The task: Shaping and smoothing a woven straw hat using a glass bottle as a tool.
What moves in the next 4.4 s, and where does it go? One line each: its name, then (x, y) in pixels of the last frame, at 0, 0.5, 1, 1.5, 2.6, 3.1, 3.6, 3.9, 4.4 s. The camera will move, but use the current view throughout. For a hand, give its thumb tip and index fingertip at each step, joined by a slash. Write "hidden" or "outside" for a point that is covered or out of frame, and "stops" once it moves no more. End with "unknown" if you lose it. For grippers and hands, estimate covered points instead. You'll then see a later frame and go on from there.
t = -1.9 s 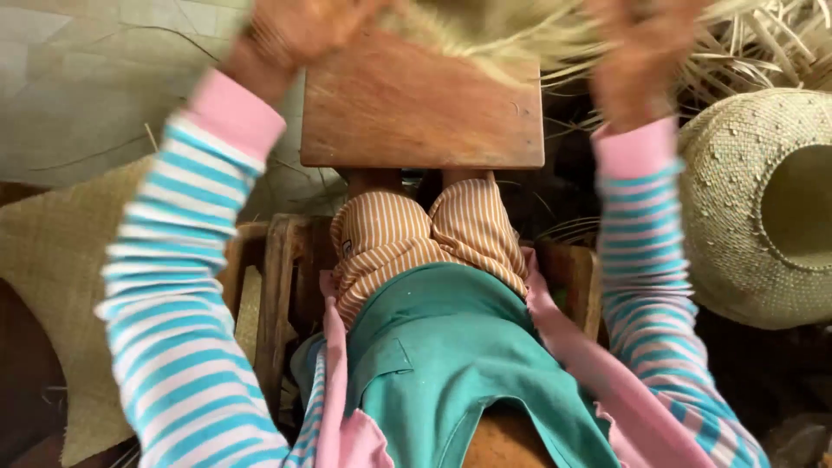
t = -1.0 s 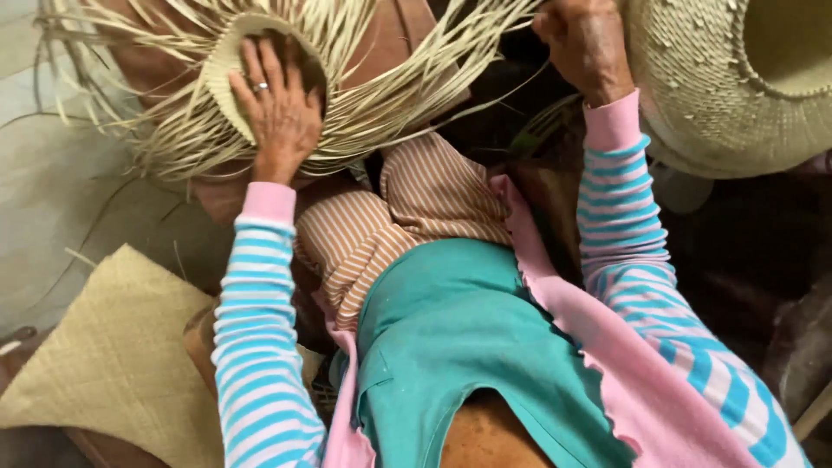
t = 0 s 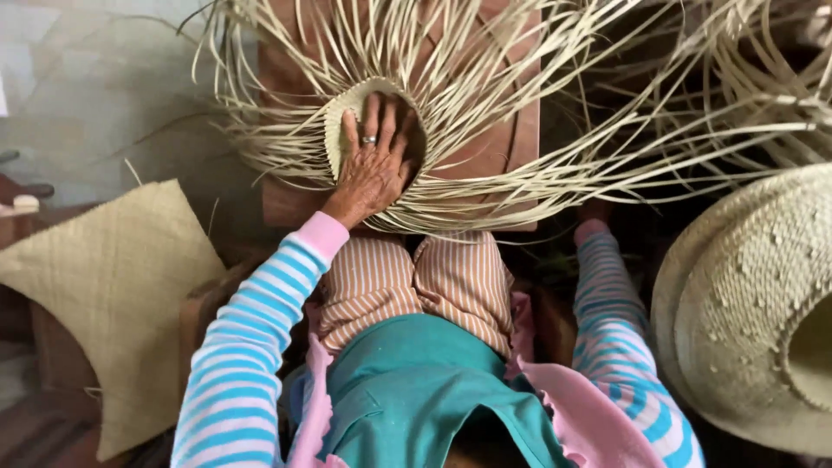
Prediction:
unfinished woven straw hat with loose strands: (374, 134) (360, 150) (369, 166) (362, 178) (360, 166) (365, 170) (359, 174) (366, 175) (372, 175)
clear glass bottle: hidden hidden hidden (472, 343) (351, 179) (362, 201) (358, 91) (384, 175) (381, 166)
left hand: (411, 162)/(408, 111) (400, 179)/(397, 128) (404, 200)/(417, 163) (388, 191)/(392, 177) (394, 207)/(387, 170) (389, 191)/(373, 150) (396, 190)/(370, 149) (396, 192)/(379, 156) (395, 187)/(353, 142)
right hand: (537, 157)/(542, 163) (579, 204)/(594, 207) (598, 250)/(605, 242) (538, 382)/(543, 372) (318, 181)/(347, 125) (344, 207)/(366, 165) (348, 99)/(373, 53) (387, 159)/(405, 154) (359, 164)/(385, 109)

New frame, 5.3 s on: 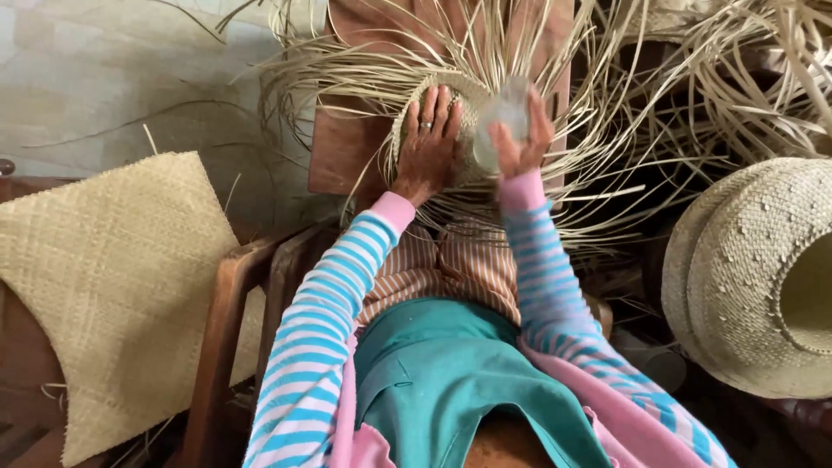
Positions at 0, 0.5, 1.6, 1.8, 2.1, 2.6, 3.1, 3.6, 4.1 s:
unfinished woven straw hat with loose strands: (445, 126) (448, 127) (448, 131) (453, 133) (451, 137) (450, 133) (450, 130) (453, 136) (459, 141)
clear glass bottle: (502, 125) (510, 135) (496, 50) (515, 132) (497, 68) (502, 90) (509, 137) (520, 133) (496, 80)
right hand: (500, 113)/(537, 101) (504, 122)/(531, 89) (487, 56)/(517, 15) (514, 122)/(536, 88) (495, 52)/(535, 15) (494, 85)/(536, 76) (508, 132)/(542, 110) (511, 126)/(545, 98) (489, 69)/(518, 36)

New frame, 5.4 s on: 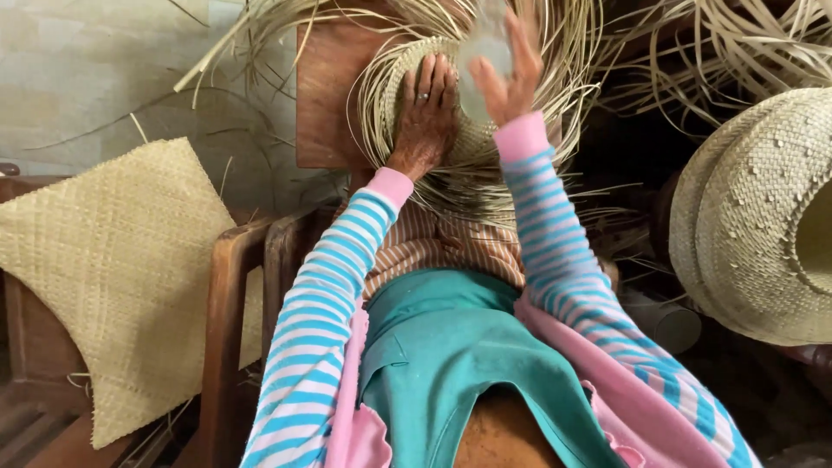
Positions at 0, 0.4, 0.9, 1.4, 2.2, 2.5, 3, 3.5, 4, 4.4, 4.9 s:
unfinished woven straw hat with loose strands: (442, 99) (444, 101) (441, 100) (435, 85) (435, 92) (439, 97) (436, 88) (439, 91) (436, 86) stops
clear glass bottle: (484, 62) (483, 35) (497, 92) (492, 93) (498, 95) (478, 32) (493, 67) (504, 113) (496, 53) (494, 100) (467, 37)
left hand: (450, 109)/(449, 71) (452, 110)/(454, 70) (456, 109)/(451, 68) (430, 86)/(429, 48) (454, 110)/(433, 71) (452, 114)/(441, 70) (458, 109)/(441, 69) (459, 113)/(445, 72) (444, 114)/(449, 62) (448, 107)/(418, 70) (452, 105)/(424, 70)
right hand: (477, 50)/(511, 9) (483, 22)/outside (505, 84)/(534, 61) (493, 87)/(518, 53) (493, 85)/(525, 56) (499, 12)/outside (501, 64)/(527, 31) (513, 102)/(537, 79) (492, 34)/outside (491, 101)/(515, 62) (457, 18)/outside

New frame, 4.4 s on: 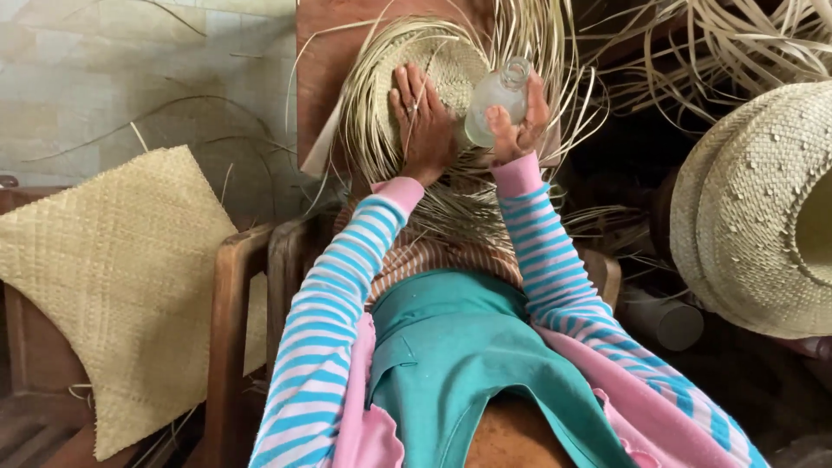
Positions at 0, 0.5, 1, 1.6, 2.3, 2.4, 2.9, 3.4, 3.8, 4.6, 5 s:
unfinished woven straw hat with loose strands: (433, 91) (435, 90) (436, 89) (439, 90) (439, 93) (435, 91) (441, 93) (439, 87) (451, 94) stops
clear glass bottle: (497, 104) (468, 42) (483, 25) (475, 41) (463, 46) (475, 61) (473, 52) (469, 51) (512, 116) (505, 96) (502, 108)
left hand: (449, 112)/(419, 76) (453, 110)/(425, 75) (452, 113)/(436, 73) (453, 111)/(437, 72) (455, 115)/(439, 68) (452, 112)/(438, 70) (449, 108)/(439, 68) (452, 101)/(437, 66) (455, 108)/(441, 70) (455, 109)/(446, 71) (456, 105)/(447, 72)
right hand: (494, 105)/(516, 66) (458, 24)/outside (483, 4)/outside (474, 33)/outside (458, 41)/outside (476, 63)/(492, 15) (467, 57)/(492, 11) (478, 63)/(487, 19) (509, 121)/(521, 78) (506, 111)/(516, 69) (504, 109)/(514, 68)

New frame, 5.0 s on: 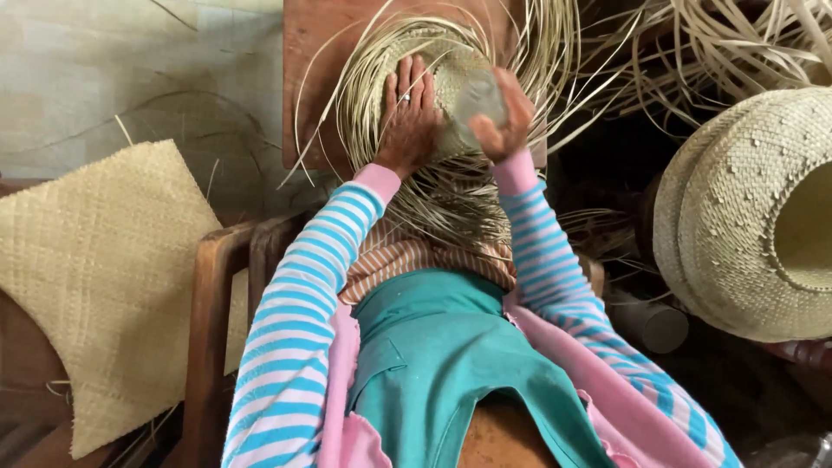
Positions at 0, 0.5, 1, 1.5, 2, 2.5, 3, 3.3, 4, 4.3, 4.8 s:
unfinished woven straw hat with loose strands: (432, 91) (433, 93) (424, 96) (423, 102) (427, 99) (426, 119) (436, 122) (433, 116) (436, 113) (438, 116) (443, 111)
clear glass bottle: (480, 107) (476, 36) (478, 68) (479, 75) (481, 83) (473, 155) (477, 51) (497, 135) (498, 88) (488, 65) (493, 63)
left hand: (438, 104)/(428, 71) (443, 104)/(431, 67) (435, 105)/(424, 71) outside/(412, 1) (433, 87)/(405, 66) (450, 125)/(445, 90) (449, 123)/(443, 86) (444, 122)/(430, 82) (451, 120)/(438, 83) stops
right hand: (482, 108)/(491, 67) (478, 21)/outside (493, 62)/(504, 27) (484, 68)/(503, 25) (488, 78)/(498, 47) (484, 164)/(484, 121) (487, 34)/(508, 3) (520, 139)/(538, 112) (517, 87)/(525, 55) (503, 47)/(514, 12) (513, 40)/(535, 14)

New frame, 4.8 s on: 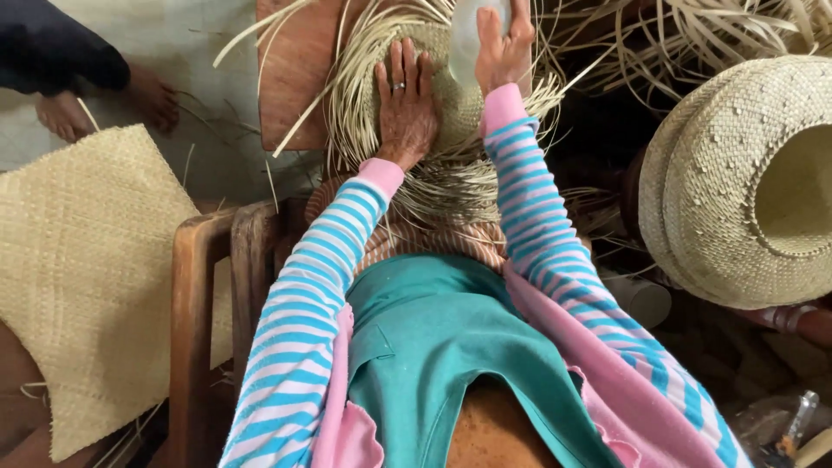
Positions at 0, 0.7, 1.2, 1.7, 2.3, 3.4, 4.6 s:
unfinished woven straw hat with loose strands: (426, 86) (423, 89) (423, 82) (414, 70) (408, 76) (413, 70) (418, 74)
clear glass bottle: (476, 36) (471, 29) (473, 28) (476, 70) (437, 22) (453, 68) (465, 97)
left hand: (434, 92)/(422, 54) (433, 90)/(424, 54) (436, 89)/(424, 48) (427, 79)/(401, 28) (423, 78)/(399, 40) (391, 91)/(398, 44) (414, 82)/(402, 41)
right hand: (495, 11)/outside (484, 4)/outside (492, 16)/outside (494, 68)/(511, 31) outside (467, 80)/(473, 35) (475, 101)/(468, 68)

